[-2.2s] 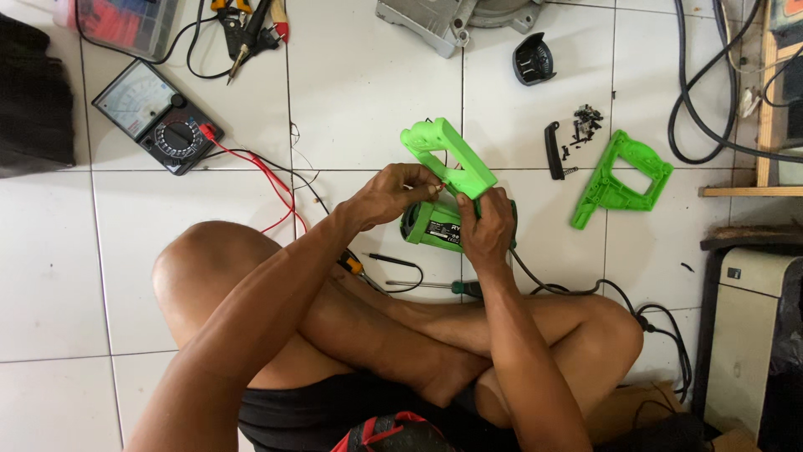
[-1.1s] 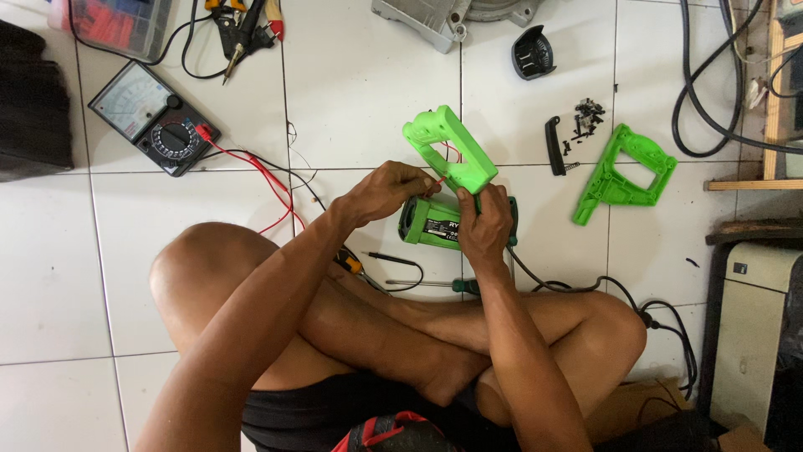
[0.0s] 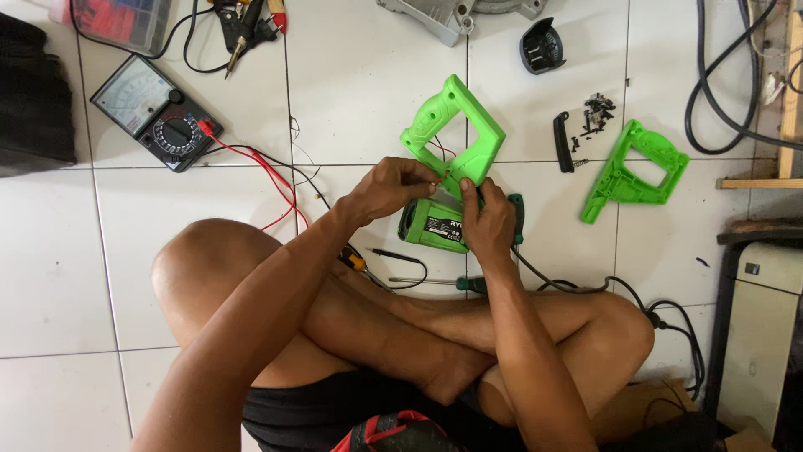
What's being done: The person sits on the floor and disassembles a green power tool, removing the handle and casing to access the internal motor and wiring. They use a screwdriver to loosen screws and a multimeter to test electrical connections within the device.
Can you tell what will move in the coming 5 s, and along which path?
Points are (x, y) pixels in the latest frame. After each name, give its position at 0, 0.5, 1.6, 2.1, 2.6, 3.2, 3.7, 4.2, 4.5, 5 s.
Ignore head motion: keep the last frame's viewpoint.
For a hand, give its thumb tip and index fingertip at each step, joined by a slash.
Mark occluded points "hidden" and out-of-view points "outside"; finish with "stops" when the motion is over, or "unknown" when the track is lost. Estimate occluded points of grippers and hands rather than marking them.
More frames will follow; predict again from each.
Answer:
green power tool motor housing with handle: (450, 197) (450, 197) (451, 195) (450, 195) (449, 194) (441, 200) (447, 195) (479, 190) (488, 197) (483, 191)
black plastic ring cover: hidden hidden hidden hidden hidden (412, 207) (434, 199) (464, 208) (466, 216) (461, 210)
left hand: (436, 189)/(439, 180) (431, 185)/(437, 183) (432, 182)/(435, 177) (427, 183)/(433, 178) (421, 183)/(432, 176) (447, 215)/(391, 211) (460, 228)/(410, 200) (473, 241)/(438, 179) (472, 246)/(445, 181) (471, 238)/(438, 180)
right hand: (467, 181)/(471, 191) (466, 179)/(468, 192) (459, 177)/(470, 176) (460, 179)/(469, 177) (468, 176)/(471, 177) (474, 186)/(476, 179) (477, 196)/(472, 186) (507, 198)/(497, 185) (517, 206)/(505, 192) (519, 203)/(508, 190)

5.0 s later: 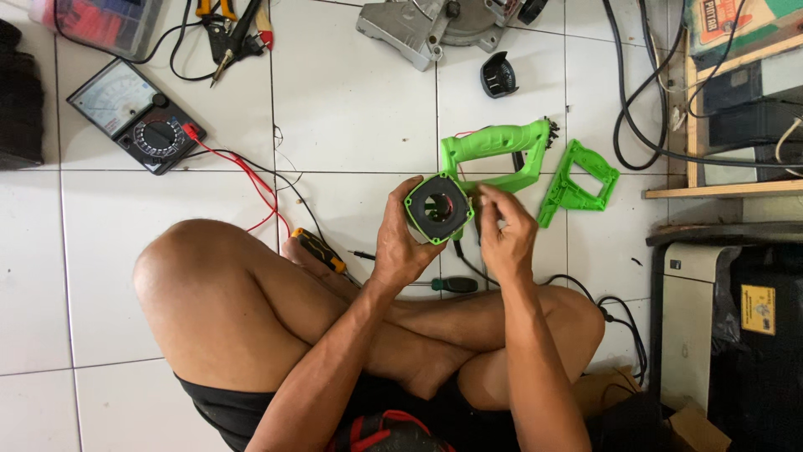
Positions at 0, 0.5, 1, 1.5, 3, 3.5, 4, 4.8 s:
green power tool motor housing with handle: (457, 190) (438, 183) (434, 178) (444, 190) (436, 173) (420, 163) stops
black plastic ring cover: (438, 207) (430, 205) (428, 204) (428, 207) (412, 188) (398, 176) (399, 179) (402, 182)
green and black screwdriver: (433, 284) (433, 284) (433, 284) (433, 284) (433, 284) (439, 283) (447, 258) (458, 206)
left hand: (447, 231)/(418, 179) (438, 230)/(410, 182) (436, 232)/(409, 182) (440, 232)/(405, 182) (434, 210)/(381, 166) (422, 197)/(363, 159) (420, 198)/(369, 163) (423, 201)/(372, 166)
right hand: (488, 200)/(478, 189) (433, 194)/(444, 176) (431, 191)/(438, 172) (480, 201)/(485, 189) (525, 221)/(521, 217) (443, 268)/(445, 262) (463, 266)/(454, 262) (426, 199)/(442, 181)

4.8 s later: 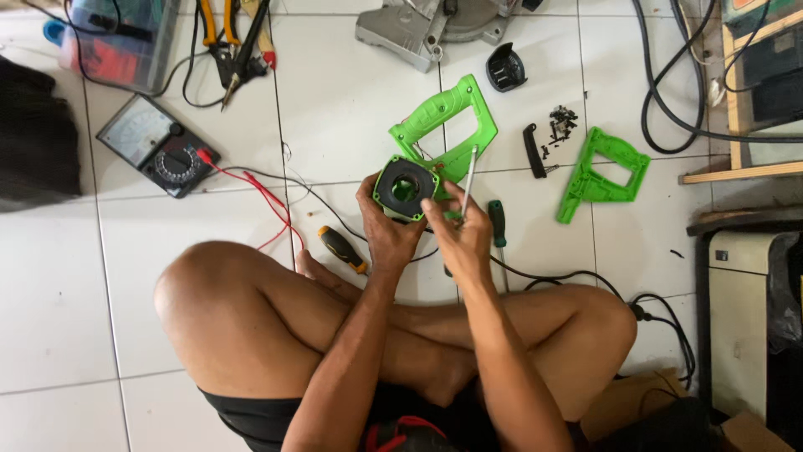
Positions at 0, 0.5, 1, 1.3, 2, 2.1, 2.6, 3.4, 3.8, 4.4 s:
black plastic ring cover: (405, 188) (413, 199) (421, 204) (420, 202) (426, 201) (426, 202) (423, 203) (422, 203) (424, 202) (418, 194)
green and black screwdriver: (463, 210) (465, 201) (468, 189) (482, 195) (500, 221) (494, 225) (504, 194) (506, 185) (520, 204) (457, 229)
left hand: (428, 206)/(374, 175) (430, 228)/(395, 162) (447, 232)/(412, 178) (447, 230)/(410, 177) (450, 230)/(416, 177) (450, 228)/(417, 178) (447, 229)/(413, 179) (448, 229)/(414, 178) (449, 229)/(414, 178) (449, 219)/(404, 169)
right hand: (428, 205)/(445, 185) (434, 198)/(439, 170) (461, 191)/(452, 172) (485, 202)/(467, 181) (480, 229)/(469, 202) (474, 223)/(468, 194) (486, 205)/(482, 210) (499, 184)/(479, 181) (501, 204)/(485, 195) (462, 235)/(447, 212)

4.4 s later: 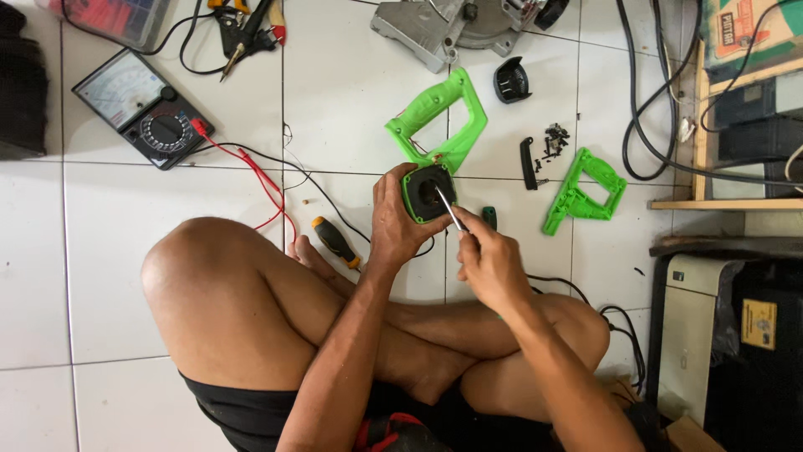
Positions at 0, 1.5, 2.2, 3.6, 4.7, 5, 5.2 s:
black plastic ring cover: (428, 192) (430, 190) (429, 191) (429, 192) (420, 197) (417, 197) (411, 201)
green and black screwdriver: (460, 230) (447, 220) (453, 215) (452, 218) (439, 226) stops
left hand: (457, 220)/(415, 166) (442, 215)/(415, 163) (443, 218)/(419, 162) (442, 214)/(414, 163) (420, 226)/(413, 169) (427, 223)/(405, 168) (423, 239)/(402, 172)
right hand: (468, 237)/(453, 213) (446, 224)/(443, 193) (450, 222)/(440, 192) (449, 222)/(443, 192) (430, 234)/(424, 202) stops

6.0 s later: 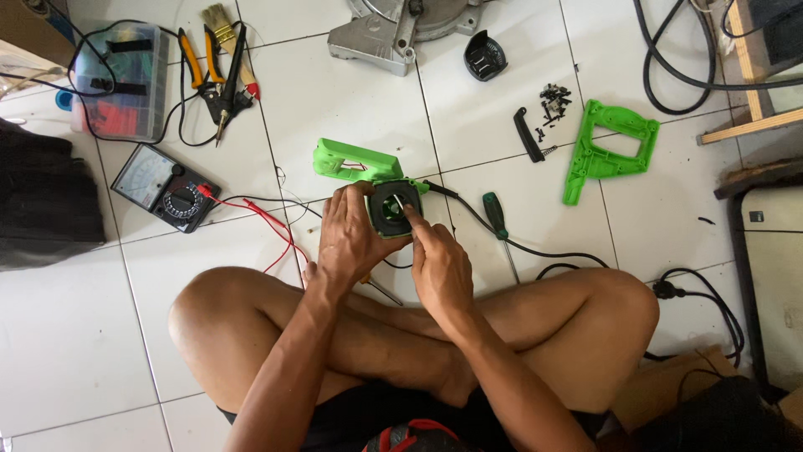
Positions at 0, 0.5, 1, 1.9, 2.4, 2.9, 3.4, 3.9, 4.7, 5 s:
green power tool motor housing with handle: (385, 188) (389, 187) (382, 186) (380, 186) (380, 190) (383, 192) (389, 195) (392, 202) (387, 211) (387, 211)
black plastic ring cover: (395, 207) (398, 208) (391, 206) (396, 206) (432, 215) (595, 217) (580, 224) stops
green and black screwdriver: (414, 227) (405, 228) (392, 226) (447, 263) (418, 264) stops
left hand: (408, 229)/(372, 194) (400, 214)/(381, 183) (388, 216)/(371, 183) (415, 226)/(373, 192) (416, 232)/(380, 190) (409, 248)/(380, 177) (404, 256)/(390, 178) (409, 251)/(375, 173) (385, 224)/(383, 201) (388, 223)/(385, 201)
right hand: (422, 235)/(407, 209) (413, 236)/(400, 212) (402, 237)/(389, 212) (432, 270)/(430, 268) (441, 217)/(441, 211) (624, 220)/(621, 213) (554, 214)/(569, 186) (396, 245)/(419, 196) (386, 249)/(418, 214) (387, 248)/(415, 217)

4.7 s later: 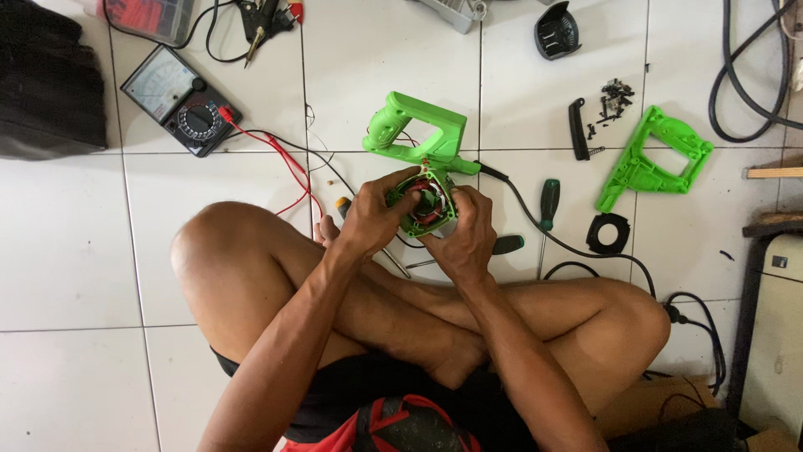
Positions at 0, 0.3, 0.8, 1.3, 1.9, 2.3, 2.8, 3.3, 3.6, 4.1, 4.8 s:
green power tool motor housing with handle: (423, 180) (422, 180) (423, 180) (427, 177) (448, 166) (455, 165) (448, 163) (475, 156) (510, 131) (475, 114) (476, 130)
left hand: (419, 193)/(421, 168) (423, 193)/(422, 169) (424, 189)/(425, 168) (420, 188)/(425, 166) (437, 214)/(434, 159) (447, 219)/(441, 157) (446, 220)/(446, 149) (446, 206)/(460, 120) (471, 207)/(440, 93) (457, 207)/(414, 77) (436, 178)/(431, 96)
right hand: (410, 220)/(455, 190) (411, 218)/(451, 193) (413, 218)/(451, 193) (414, 212)/(459, 189) (429, 209)/(485, 177) (436, 212)/(492, 176) (431, 212)/(486, 182) (443, 187)/(493, 142) (426, 196)/(530, 132) (442, 175)/(522, 103) (447, 163)/(501, 125)

